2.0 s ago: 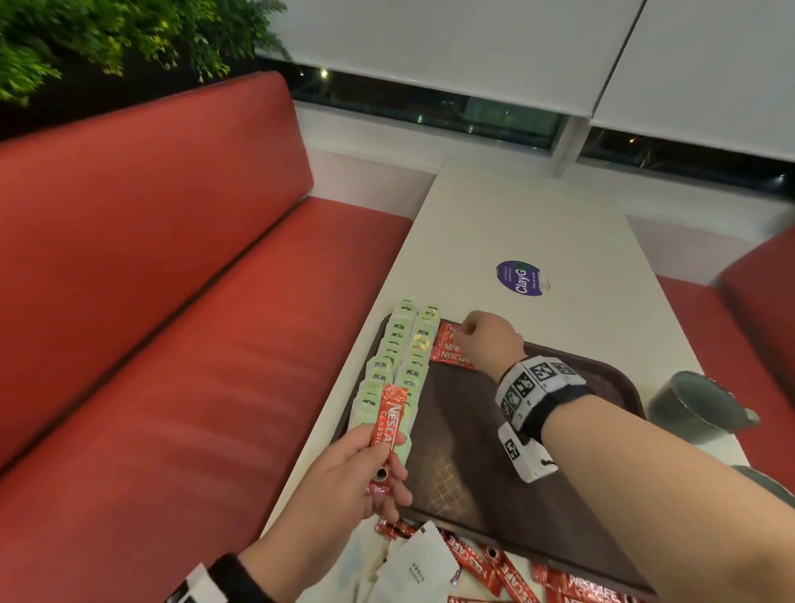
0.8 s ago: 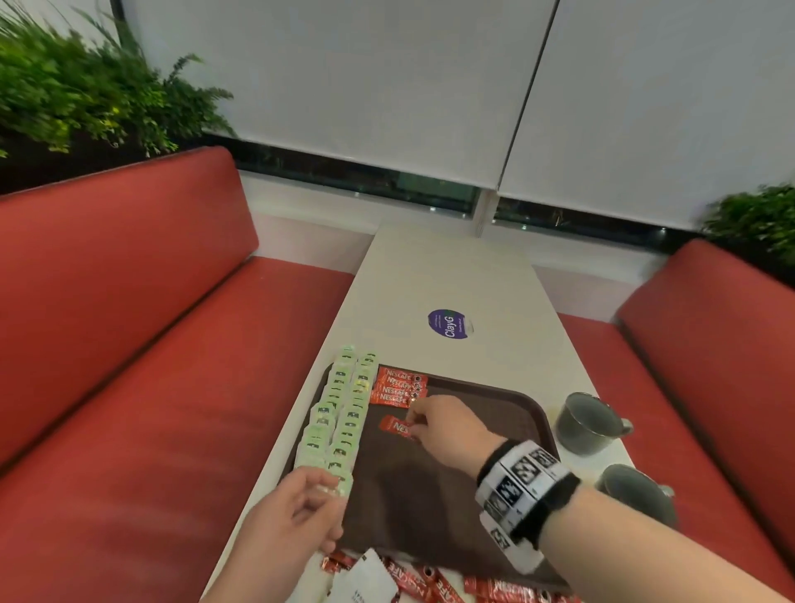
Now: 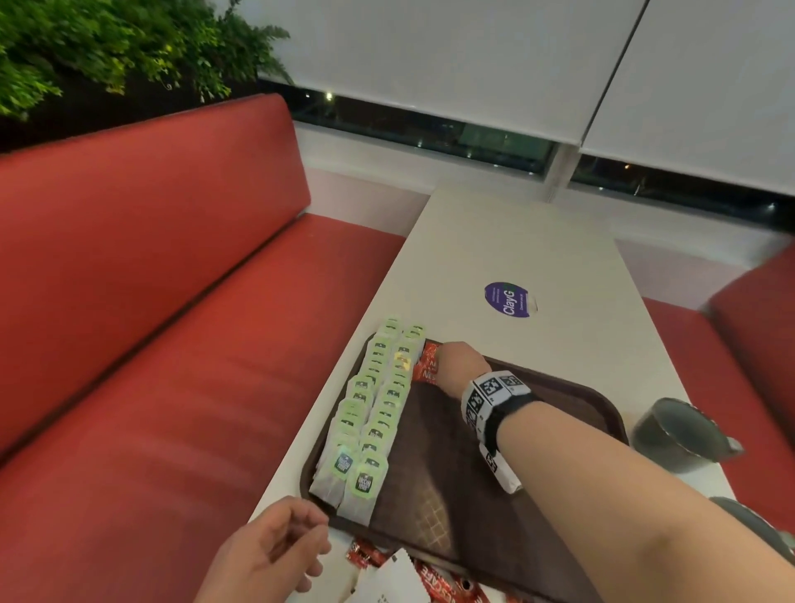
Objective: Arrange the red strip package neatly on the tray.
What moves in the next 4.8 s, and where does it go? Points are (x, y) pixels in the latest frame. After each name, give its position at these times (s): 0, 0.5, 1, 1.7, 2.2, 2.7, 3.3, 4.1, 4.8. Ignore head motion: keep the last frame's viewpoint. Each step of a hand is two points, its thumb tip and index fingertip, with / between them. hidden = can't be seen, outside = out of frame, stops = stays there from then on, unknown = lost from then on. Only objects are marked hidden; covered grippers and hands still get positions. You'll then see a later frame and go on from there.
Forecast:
red Nescafe sachet: (424, 374) (445, 384) stops
left hand: (318, 539)/(326, 540) (346, 557)/(356, 560) outside outside outside outside outside outside/(534, 516) outside
right hand: (442, 365)/(442, 367) (494, 423)/(491, 427) outside outside outside outside outside (520, 572)/(537, 564) (479, 568)/(479, 587)

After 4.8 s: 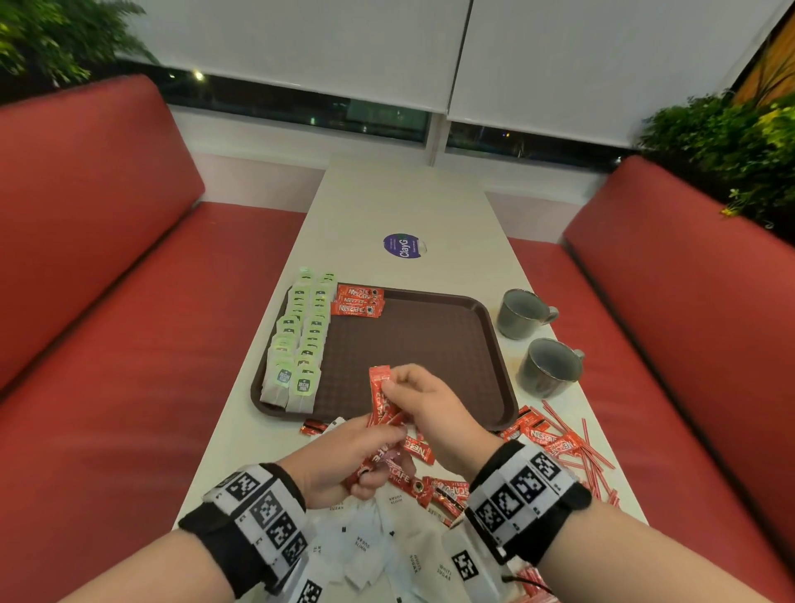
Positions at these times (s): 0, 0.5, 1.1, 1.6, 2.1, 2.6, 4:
bunch of red Nescafe sachets: (381, 416) (325, 410) (289, 384) (286, 396) (302, 389) (311, 366) (275, 368)
red Nescafe sachet: hidden (409, 366) (350, 313) (345, 311) (343, 313) (347, 301) hidden
red Nescafe sachet: hidden hidden hidden hidden (311, 387) (331, 363) (345, 314)
left hand: (408, 430)/(410, 439) (346, 403)/(343, 411) (309, 389)/(310, 395) (304, 400)/(309, 403) (312, 378)/(325, 393) (326, 357)/(330, 346) (283, 358)/(292, 366)
right hand: (380, 384)/(381, 393) (405, 356)/(397, 360) (359, 312)/(353, 313) (363, 304)/(355, 306) (354, 294)/(354, 301) (333, 360)/(334, 359) (358, 318)/(361, 311)

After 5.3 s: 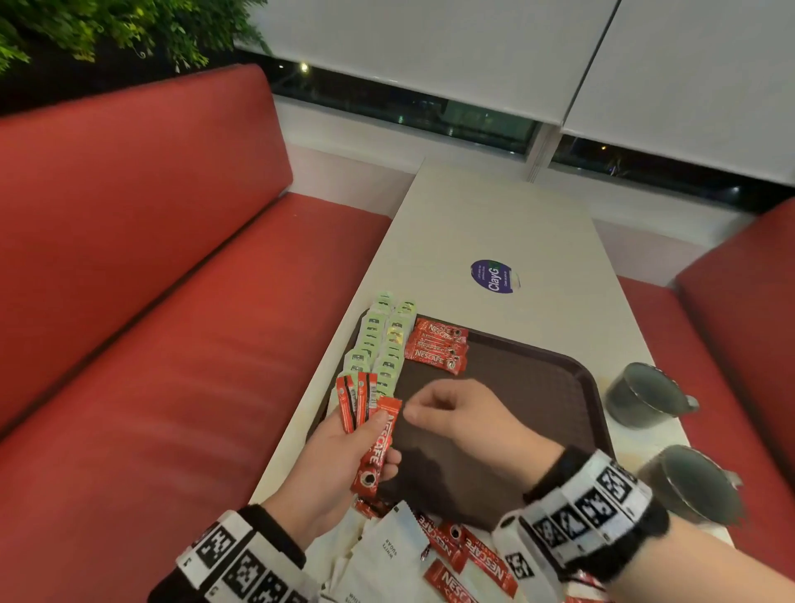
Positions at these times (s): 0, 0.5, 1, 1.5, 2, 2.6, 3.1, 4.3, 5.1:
bunch of red Nescafe sachets: (355, 410) (389, 431) (337, 452) (311, 459) (325, 455) hidden hidden hidden hidden
red Nescafe sachet: (376, 448) (435, 468) (443, 395) (421, 360) (427, 376) (427, 376) (427, 376) hidden hidden
red Nescafe sachet: hidden hidden hidden hidden hidden (436, 496) (473, 473) (424, 359) (439, 372)
red Nescafe sachet: hidden hidden hidden hidden hidden (378, 441) (413, 439) (342, 435) (388, 460)
left hand: (388, 409)/(389, 393) (416, 434)/(424, 425) (344, 436)/(363, 444) (318, 443)/(326, 460) (335, 434)/(350, 444) (396, 485)/(405, 483) (425, 467)/(439, 462) (362, 447)/(372, 458) (387, 462)/(390, 467)
right hand: (400, 411)/(406, 413) (423, 449)/(426, 459) (447, 396)/(452, 396) (431, 358)/(431, 355) (425, 339)/(422, 344) (472, 510)/(459, 511) (468, 497)/(469, 487) (444, 360)/(437, 360) (409, 438)/(412, 449)

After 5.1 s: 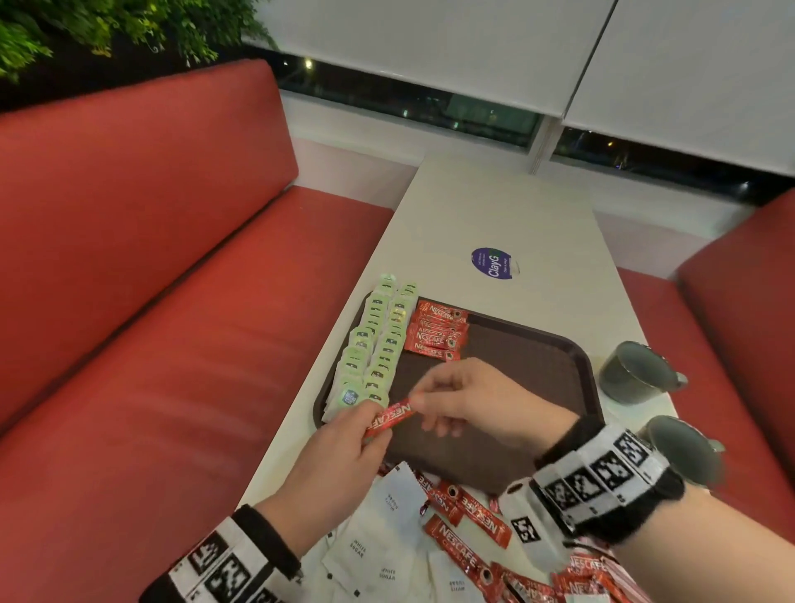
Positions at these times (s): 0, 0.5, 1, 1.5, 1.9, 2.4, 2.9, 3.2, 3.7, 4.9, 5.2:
red Nescafe sachet: (390, 416) (459, 469) (416, 407) (428, 354) (427, 350) (426, 352) (427, 346) (426, 344) (425, 344) (430, 354) (430, 354)
left hand: (389, 419)/(391, 424) (443, 488)/(439, 497) (415, 448)/(418, 442) (377, 440)/(385, 439) (374, 438)/(382, 437) (366, 452)/(375, 448) (364, 457)/(372, 455) (363, 456)/(371, 455) (354, 461)/(364, 460) (480, 545)/(502, 531) (461, 538)/(476, 538)
right hand: (409, 396)/(412, 406) (477, 455)/(482, 461) (442, 426)/(439, 431) (450, 357)/(447, 357) (455, 346)/(448, 348) (442, 347)/(446, 345) (444, 343)/(447, 336) (442, 343)/(446, 336) (444, 342)/(449, 336) outside/(528, 569) (529, 596)/(526, 576)

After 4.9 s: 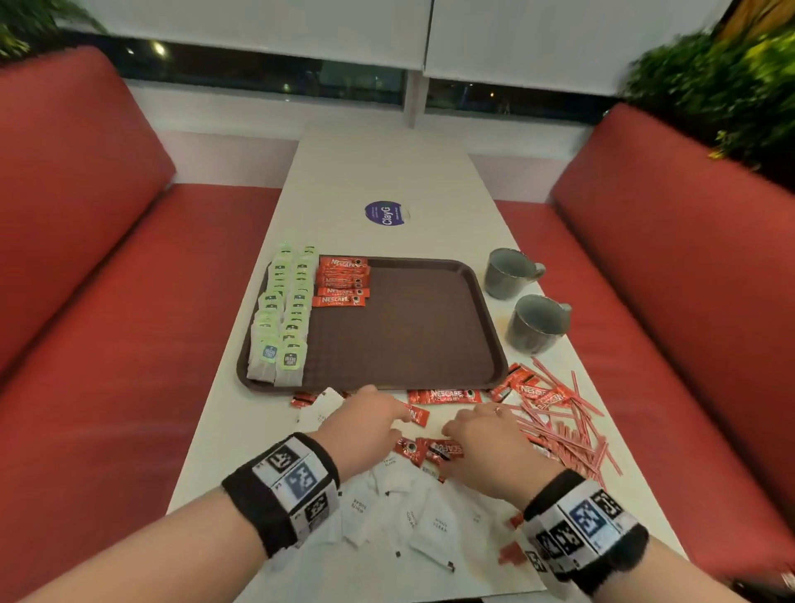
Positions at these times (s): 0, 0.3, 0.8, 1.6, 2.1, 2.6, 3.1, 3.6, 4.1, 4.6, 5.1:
red Nescafe sachet: hidden hidden (433, 401) (397, 380) (379, 381) (352, 338) (336, 302) (328, 295) (328, 299) (325, 291) (324, 292)
red Nescafe sachet: hidden hidden hidden hidden (346, 357) (323, 361) (270, 372) (258, 370) (253, 372) stops
red Nescafe sachet: hidden hidden (373, 362) (352, 353) (326, 355) (302, 361) (251, 375) (240, 373) (236, 375) stops
left hand: (398, 423)/(415, 410) (388, 429)/(402, 428) (382, 371)/(386, 368) (386, 357)/(377, 372) (367, 376)/(347, 377) (342, 371)/(342, 370) (285, 375)/(285, 394) (274, 375)/(273, 390) (272, 376)/(272, 388) stops
right hand: (436, 459)/(441, 432) (444, 448)/(439, 435) (419, 399)/(434, 398) (416, 392)/(401, 379) (395, 376)/(383, 377) (345, 360)/(347, 369) (350, 308)/(355, 306) (341, 294)/(342, 291) (340, 294)/(338, 290) (339, 285)/(339, 283) (344, 288)/(339, 287)

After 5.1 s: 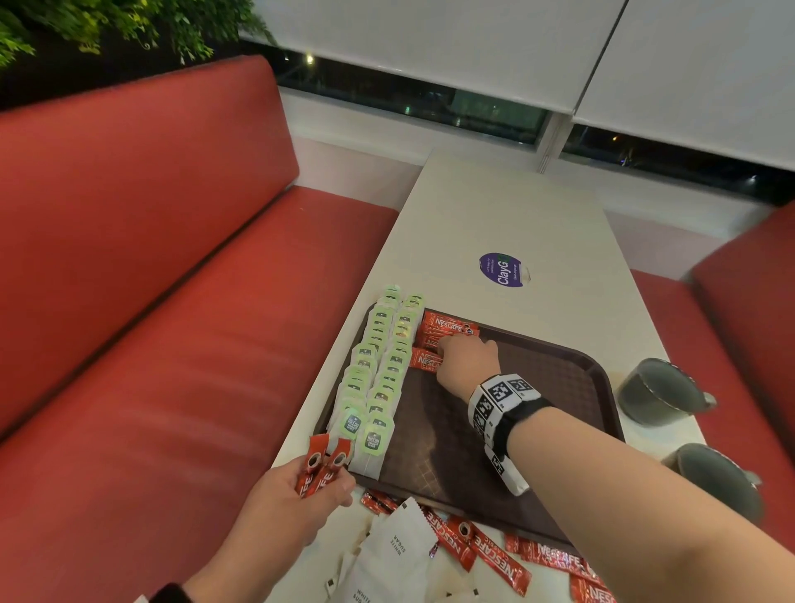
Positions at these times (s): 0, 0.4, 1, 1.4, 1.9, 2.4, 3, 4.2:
red Nescafe sachet: (426, 363) (425, 363) (427, 366) (427, 366) (427, 359) (427, 363) (439, 399) hidden
red Nescafe sachet: (332, 466) (328, 470) (328, 472) (328, 474) (326, 472) (325, 472) (392, 506) (447, 382)
red Nescafe sachet: (312, 465) (308, 470) (308, 471) (309, 473) (306, 471) (306, 470) (373, 504) (349, 464)
left hand: (349, 477)/(346, 490) (345, 483)/(342, 497) (344, 485)/(341, 496) (342, 487)/(341, 500) (343, 484)/(340, 498) (340, 483)/(339, 497) (408, 503)/(423, 509) (340, 497)/(342, 505)
right hand: (448, 360)/(441, 355) (442, 358)/(439, 357) (440, 363)/(436, 357) (440, 363)/(435, 356) (443, 356)/(438, 348) (441, 346)/(439, 342) (401, 496)/(398, 468) (467, 395)/(469, 393)

